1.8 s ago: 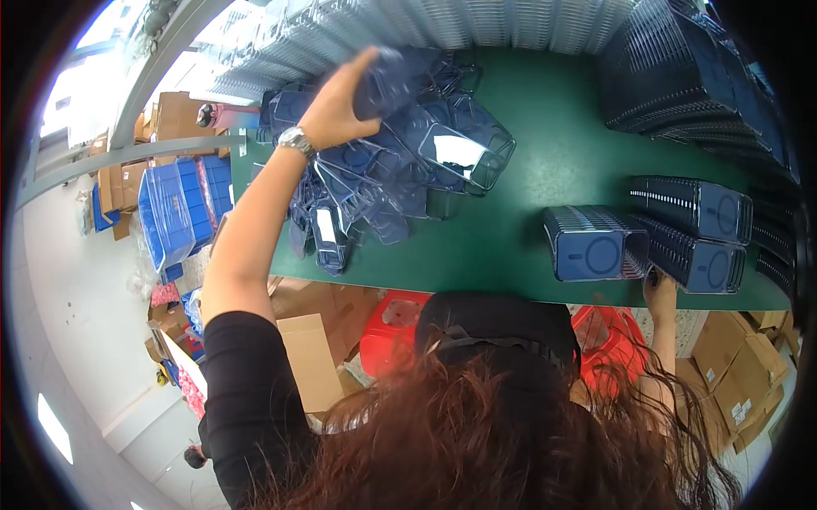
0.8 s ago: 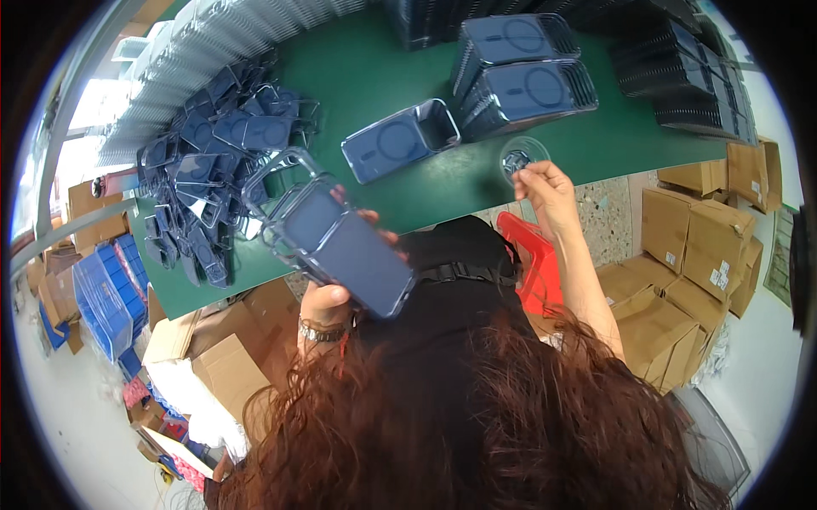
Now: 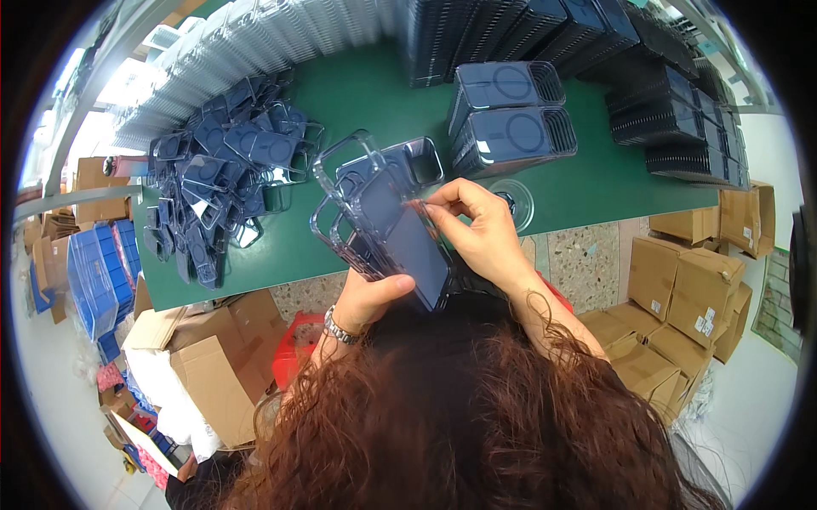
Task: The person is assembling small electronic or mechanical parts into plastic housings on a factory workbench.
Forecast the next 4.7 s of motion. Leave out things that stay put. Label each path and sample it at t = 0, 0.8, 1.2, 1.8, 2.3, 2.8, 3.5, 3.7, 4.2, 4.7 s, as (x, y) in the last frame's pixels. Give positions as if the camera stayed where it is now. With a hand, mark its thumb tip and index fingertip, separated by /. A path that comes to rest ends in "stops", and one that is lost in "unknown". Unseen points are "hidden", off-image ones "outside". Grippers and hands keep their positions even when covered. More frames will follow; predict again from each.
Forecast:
bunch of translucent blue phone cases: (386, 223) (372, 206) (384, 223) (387, 239) (380, 245) (376, 246) (369, 166) (395, 169) (413, 154) (374, 156)
tiny dark button insert: (423, 203) (419, 199) (432, 234) (436, 261) (426, 252) (426, 258) hidden hidden hidden hidden
left hand: (407, 281)/(408, 218) (419, 266)/(397, 195) (425, 301)/(410, 217) (422, 307)/(416, 225) (426, 318)/(411, 231) (422, 320)/(406, 243) (367, 206)/(338, 123) (368, 197)/(391, 119) (393, 189)/(413, 110) (361, 200)/(361, 112)
right hand: (433, 210)/(433, 205) (426, 206)/(430, 198) (431, 243)/(431, 243) (439, 270)/(444, 262) (433, 261)/(435, 252) (431, 269)/(435, 262) (486, 205)/(487, 195) (513, 205)/(516, 200) (500, 207)/(504, 198) (499, 205)/(500, 196)

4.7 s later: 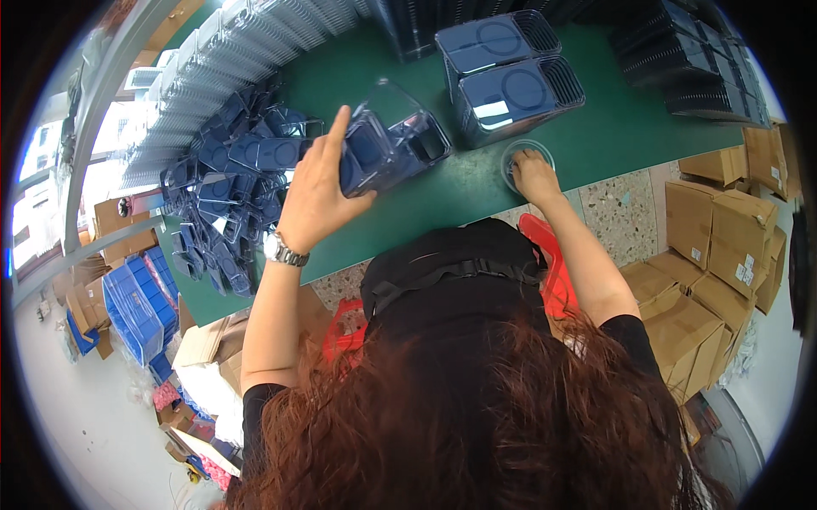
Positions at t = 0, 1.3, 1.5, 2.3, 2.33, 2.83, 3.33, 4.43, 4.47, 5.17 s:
bunch of translucent blue phone cases: (368, 147) (379, 228) (382, 222) (385, 215) (385, 215) (388, 218) (406, 209) (393, 159) (392, 159) (391, 256)
tiny dark button insert: hidden (471, 181) (423, 185) (406, 193) (407, 192) (410, 199) (425, 192) hidden hidden hidden
left hand: (366, 193)/(343, 107) (408, 268)/(393, 179) (421, 265)/(402, 177) (437, 263)/(414, 197) (437, 263)/(414, 197) (440, 263)/(414, 202) (459, 267)/(417, 196) (370, 199)/(367, 139) (369, 200)/(366, 140) (369, 264)/(409, 204)
right hand: (517, 167)/(516, 158) (476, 185)/(477, 178) (438, 191)/(433, 185) (412, 200)/(414, 193) (412, 199)/(414, 192) (416, 202)/(415, 198) (429, 197)/(428, 194) (524, 169)/(526, 163) (524, 168)/(525, 162) (511, 161)/(513, 155)

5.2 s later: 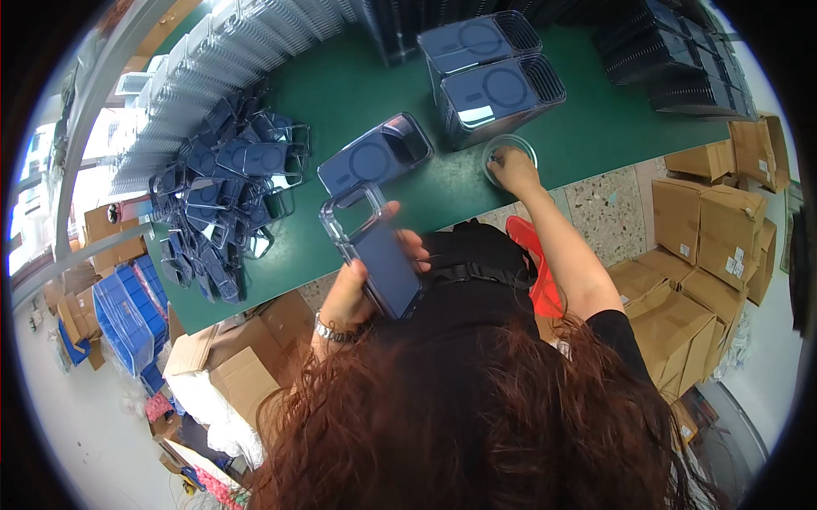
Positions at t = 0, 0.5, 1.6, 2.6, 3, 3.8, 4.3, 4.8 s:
bunch of translucent blue phone cases: (375, 255) (370, 251) (371, 215) (379, 154) (361, 161) (398, 219) (361, 229) (355, 223)
tiny dark button insert: hidden hidden hidden hidden hidden (452, 187) (403, 226) (382, 217)
left hand: (354, 262)/(394, 204) (368, 273)/(389, 208) (409, 249)/(400, 195) (378, 189)/(354, 135) (367, 197)/(335, 136) (409, 231)/(434, 188) (377, 255)/(387, 188) (392, 262)/(376, 190)
right hand: (495, 162)/(497, 157) (498, 167)/(499, 163) (417, 215)/(415, 205) (499, 162)/(497, 153) (500, 164)/(496, 155) (456, 188)/(456, 176) (411, 228)/(416, 220) (387, 225)/(383, 217)

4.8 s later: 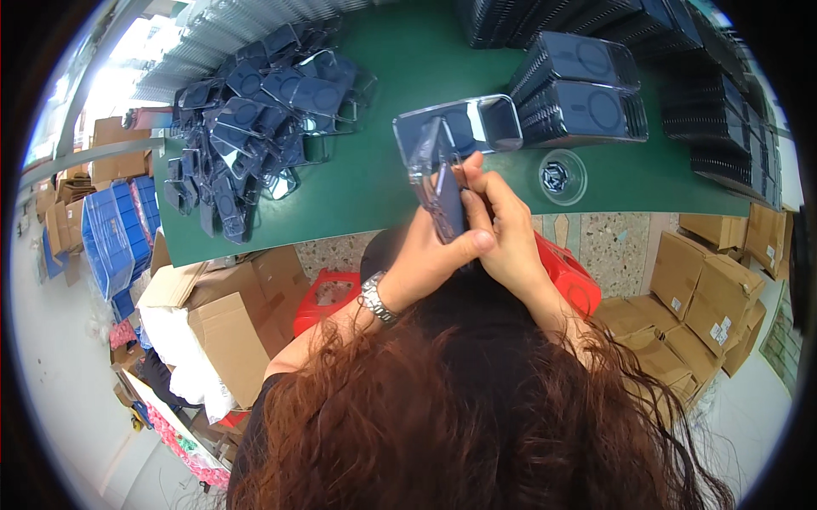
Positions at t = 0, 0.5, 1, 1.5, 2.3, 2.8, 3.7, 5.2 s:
bunch of translucent blue phone cases: (439, 185) (425, 179) (431, 159) (471, 127) (457, 131) stops
bunch of translucent blue phone cases: hidden hidden hidden hidden hidden (270, 180) (255, 92) (273, 233)
tiny dark button insert: (463, 189) (455, 183) (451, 178) hidden hidden hidden hidden hidden
left hand: (491, 236)/(468, 159) (471, 236)/(464, 158) (458, 243)/(455, 147) (459, 163)/(458, 90) (262, 175)/(244, 161) (278, 176)/(266, 166) (263, 119)/(262, 112) (261, 246)/(274, 239)
right hand: (467, 199)/(464, 189) (457, 192)/(453, 182) (453, 185)/(451, 181) (488, 192)/(486, 189) (482, 204)/(483, 206) (457, 193)/(461, 188) (461, 201)/(464, 201) (286, 219)/(269, 149)

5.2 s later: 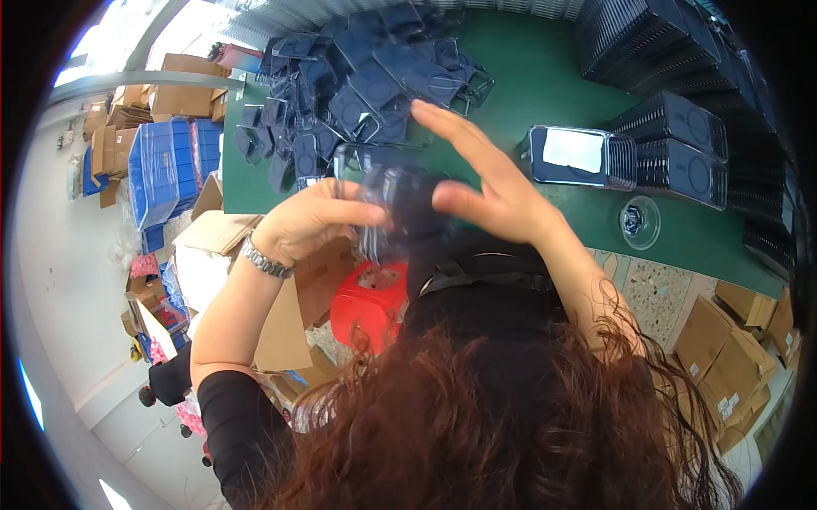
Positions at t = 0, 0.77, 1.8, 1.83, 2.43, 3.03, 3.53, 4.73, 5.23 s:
bunch of translucent blue phone cases: (398, 204) (461, 215) (464, 212) (461, 213) (395, 226) (452, 235) (467, 226) (516, 212) (524, 209)
single translucent blue phone case: hidden hidden hidden hidden (523, 193) (600, 205) stops
left hand: (376, 214)/(386, 211) (452, 211)/(434, 140) (450, 227)/(457, 174) (447, 228)/(455, 178) (359, 243)/(401, 187) (419, 288)/(474, 202) (446, 261)/(480, 187) (544, 292)/(538, 214) (557, 294)/(548, 218)
right hand: (429, 194)/(419, 117) (495, 167)/(444, 186) (460, 236)/(500, 160) (458, 238)/(499, 160) (472, 203)/(463, 161) (634, 228)/(635, 224) (630, 222)/(630, 217) (553, 226)/(552, 226) (563, 230)/(566, 226)

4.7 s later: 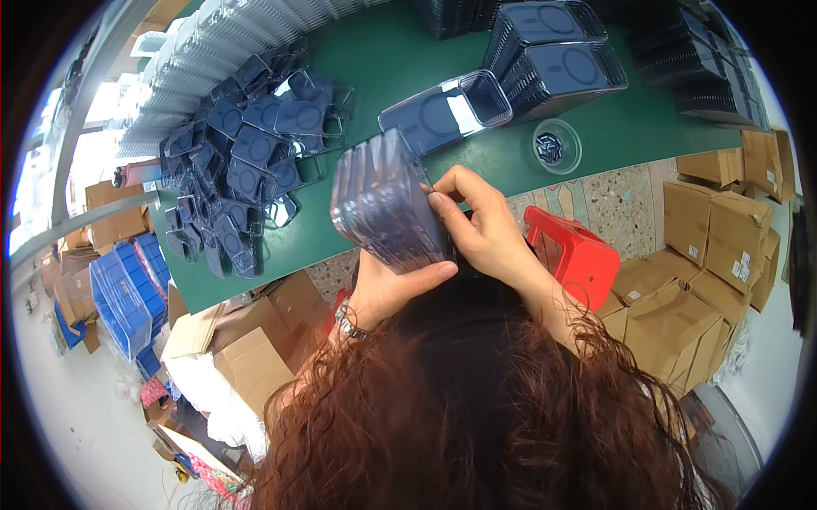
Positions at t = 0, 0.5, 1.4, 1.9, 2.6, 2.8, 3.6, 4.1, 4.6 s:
bunch of translucent blue phone cases: (391, 204) (393, 198) (435, 114) (453, 106) (391, 133) (455, 157) (415, 187) (434, 183) (464, 105)
tiny dark button insert: hidden hidden hidden hidden (540, 148) (509, 147) (467, 181) (473, 177) hidden
left hand: (453, 267)/(420, 193) (462, 264)/(430, 192) (434, 173)/(396, 71) (438, 147)/(443, 66) (482, 213)/(411, 87) (519, 237)/(478, 133) (495, 269)/(451, 154) (501, 264)/(458, 157) (447, 151)/(438, 69)
right hand: (437, 198)/(439, 197) (448, 196)/(451, 190) (524, 158)/(523, 143) (551, 152)/(553, 146) (542, 155)/(543, 153) (517, 161)/(518, 148) (474, 192)/(481, 185) (475, 185)/(474, 179) (555, 147)/(558, 140)

